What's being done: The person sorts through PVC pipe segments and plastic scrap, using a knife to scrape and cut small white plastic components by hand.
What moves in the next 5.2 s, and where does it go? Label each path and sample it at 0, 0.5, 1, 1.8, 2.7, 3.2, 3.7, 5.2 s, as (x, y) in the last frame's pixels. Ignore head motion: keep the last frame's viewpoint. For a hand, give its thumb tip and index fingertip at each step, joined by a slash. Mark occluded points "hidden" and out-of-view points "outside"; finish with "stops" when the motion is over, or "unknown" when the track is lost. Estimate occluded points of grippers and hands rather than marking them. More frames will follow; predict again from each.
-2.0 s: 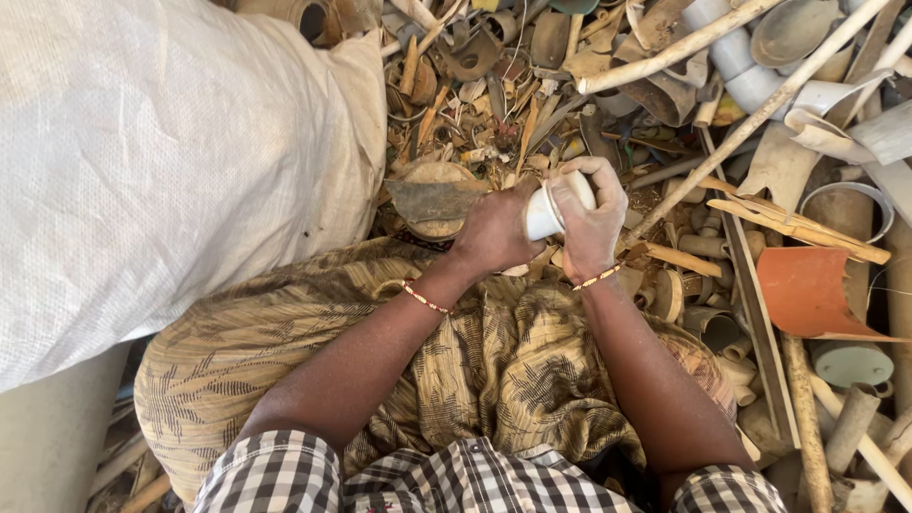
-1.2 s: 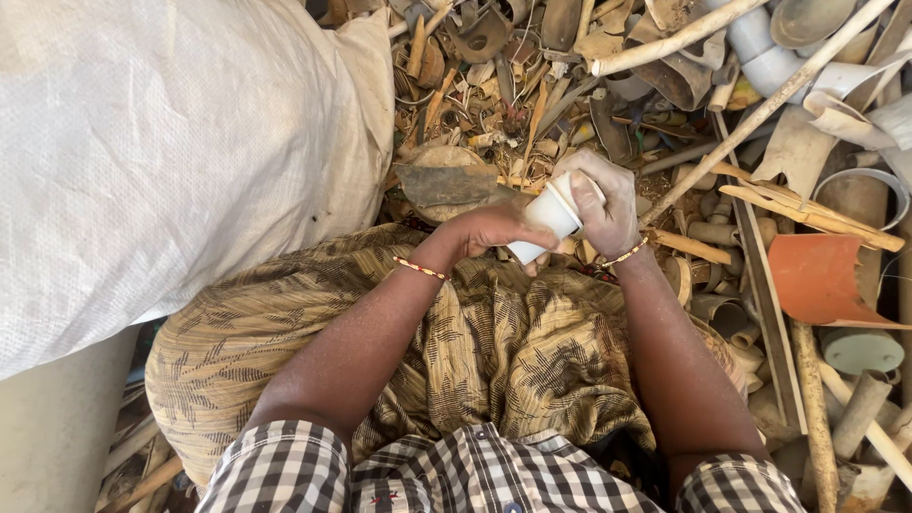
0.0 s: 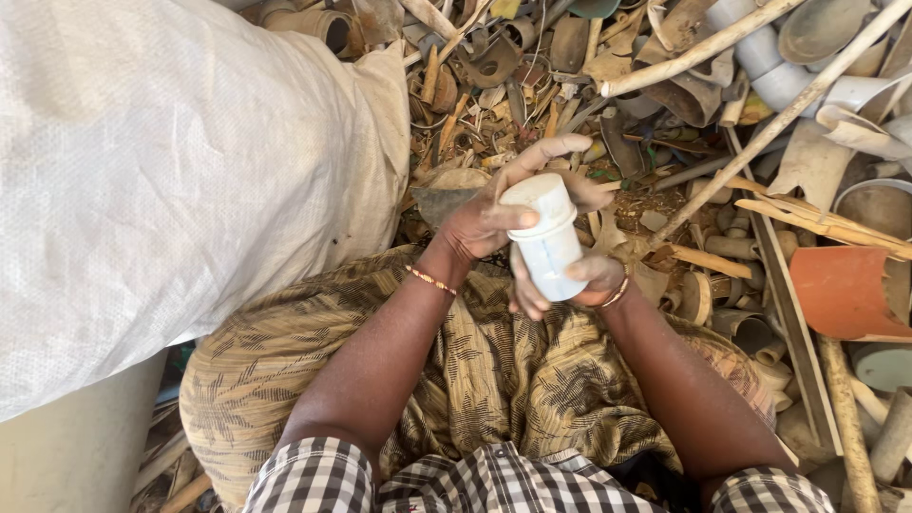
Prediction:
white PVC pipe fitting: (546, 235) (537, 218) (539, 208) (406, 166) (459, 177) (436, 154) (466, 166) (472, 175)
small knife with wooden handle: hidden hidden hidden hidden hidden (554, 182) (484, 202) (489, 188)
left hand: (528, 222)/(579, 147) (562, 186)/(553, 133) (570, 170)/(536, 134) (432, 189)/(395, 142) (465, 180)/(457, 168) (457, 186)/(433, 169) (480, 229)/(448, 171) (474, 233)/(444, 165)
right hand: (573, 277)/(518, 277) (523, 255)/(507, 245) (521, 244)/(513, 217) (579, 194)/(583, 204) (581, 239)/(589, 215) (540, 188)/(563, 157) (497, 210)/(498, 195) (493, 213)/(493, 214)

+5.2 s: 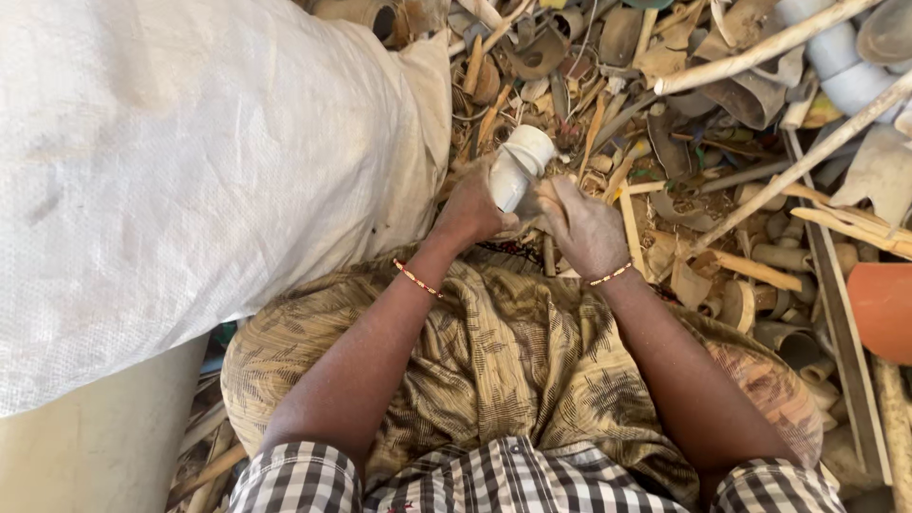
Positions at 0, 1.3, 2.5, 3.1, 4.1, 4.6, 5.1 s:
white PVC pipe fitting: (519, 167) (514, 178) (519, 172) (513, 172) (517, 165) (514, 158) (527, 147)
small knife with wooden handle: (536, 181) (516, 214) (528, 196) (540, 176) (546, 167) (549, 166) (615, 142)
left hand: (517, 226)/(491, 156) (512, 232)/(496, 162) (507, 203)/(511, 191) (509, 193)/(511, 204) (520, 202)/(520, 201) (512, 198)/(512, 198) (525, 208)/(489, 140)
right hand: (538, 206)/(537, 208) (534, 207)/(531, 210) (546, 198)/(542, 200) (541, 200)/(541, 193) (544, 187)/(546, 197) (549, 188)/(553, 193) (591, 165)/(596, 161)

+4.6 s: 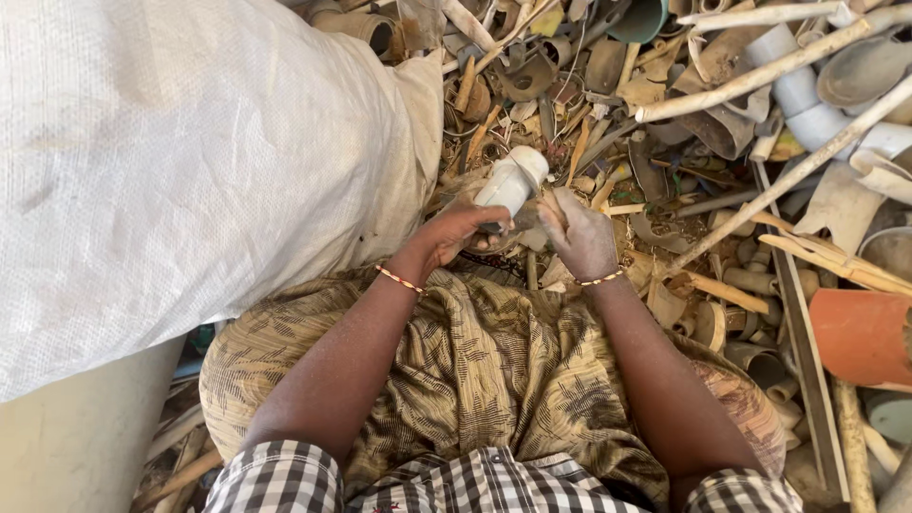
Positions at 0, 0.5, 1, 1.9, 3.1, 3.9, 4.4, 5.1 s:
white PVC pipe fitting: (510, 184) (523, 174) (524, 198) (502, 184) (510, 195) (511, 172) (522, 196) (526, 230)
small knife with wooden handle: (543, 194) (605, 175) (580, 183) (536, 213) (538, 216) (578, 200) (582, 204) (582, 191)
left hand: (506, 222)/(506, 221) (518, 232)/(487, 166) (516, 234)/(505, 170) (511, 230)/(477, 185) (514, 245)/(489, 183) (510, 189)/(499, 184) (536, 230)/(514, 190) (530, 256)/(527, 231)
right hand: (542, 214)/(545, 219) (583, 195)/(587, 192) (566, 196)/(568, 206) (543, 227)/(547, 216) (541, 223)/(536, 214) (558, 218)/(561, 217) (580, 206)/(560, 201) (569, 221)/(579, 208)

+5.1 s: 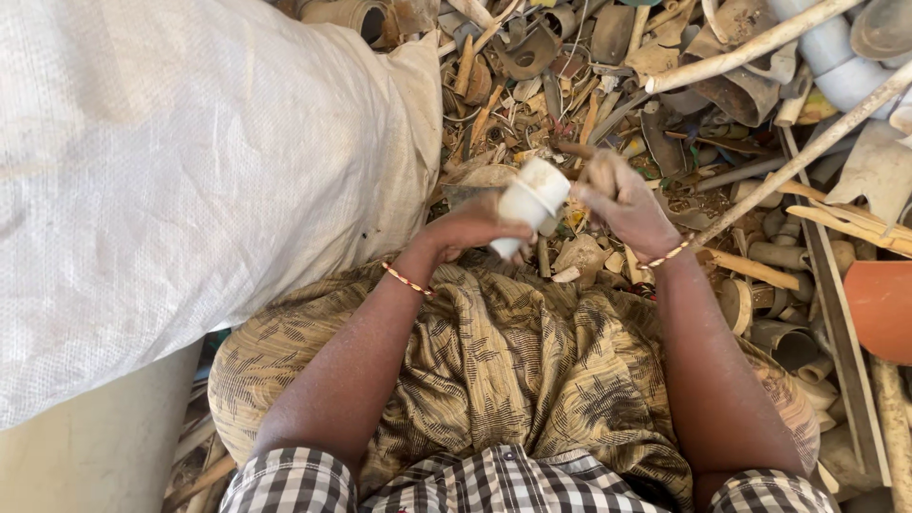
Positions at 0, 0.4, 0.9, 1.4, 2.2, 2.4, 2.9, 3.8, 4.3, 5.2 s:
white PVC pipe fitting: (529, 204) (511, 173) (515, 174) (519, 181) (512, 176) (509, 177) (505, 186) stops
small knife with wooden handle: (586, 157) (533, 186) (533, 184) (556, 180) (578, 163) (545, 179) (565, 164) (534, 195) (541, 190) (525, 196)
left hand: (534, 231)/(530, 204) (530, 218)/(485, 169) (526, 216)/(498, 177) (528, 223)/(498, 198) (527, 215)/(490, 200) (520, 221)/(484, 171) (515, 220)/(475, 174) (520, 226)/(484, 197) (519, 230)/(484, 201) (519, 222)/(487, 201)
right hand: (573, 190)/(584, 176) (541, 200)/(548, 195) (536, 195)/(548, 193) (568, 174)/(569, 179) (580, 167)/(577, 170) (561, 190)/(560, 198) (571, 177)/(569, 188) (533, 207)/(540, 198) (541, 203)/(542, 196) (531, 206)/(533, 203)

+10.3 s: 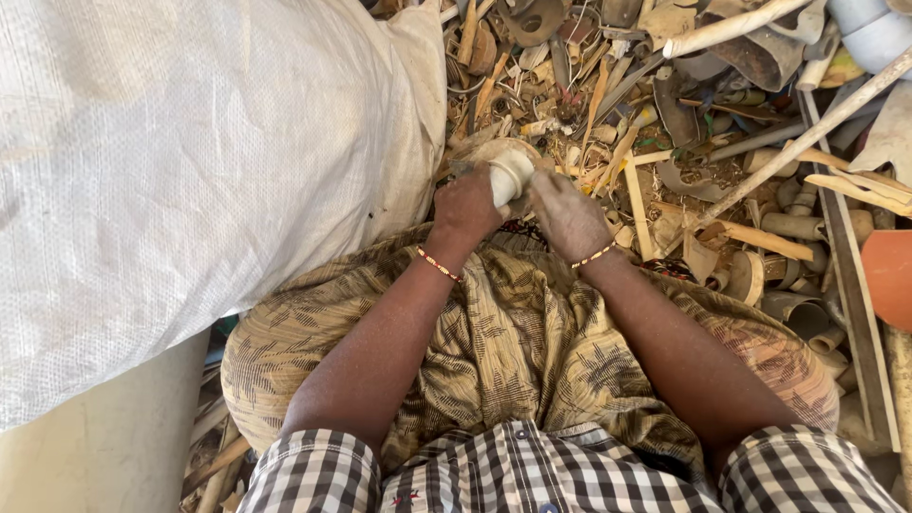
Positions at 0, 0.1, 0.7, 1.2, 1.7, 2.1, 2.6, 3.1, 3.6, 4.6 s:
left hand: (513, 215)/(488, 174) (521, 213)/(487, 180) (510, 217)/(482, 179) (508, 213)/(485, 179) (485, 198)/(476, 169) (513, 216)/(474, 174) (498, 216)/(477, 172) stops
right hand: (528, 193)/(535, 187) (529, 191)/(535, 185) (535, 195)/(541, 187) (533, 192)/(541, 189) (526, 194)/(533, 190) (534, 192)/(538, 185) (547, 177)/(548, 168) (533, 189)/(538, 181) (530, 189)/(535, 179) (531, 198)/(538, 184)

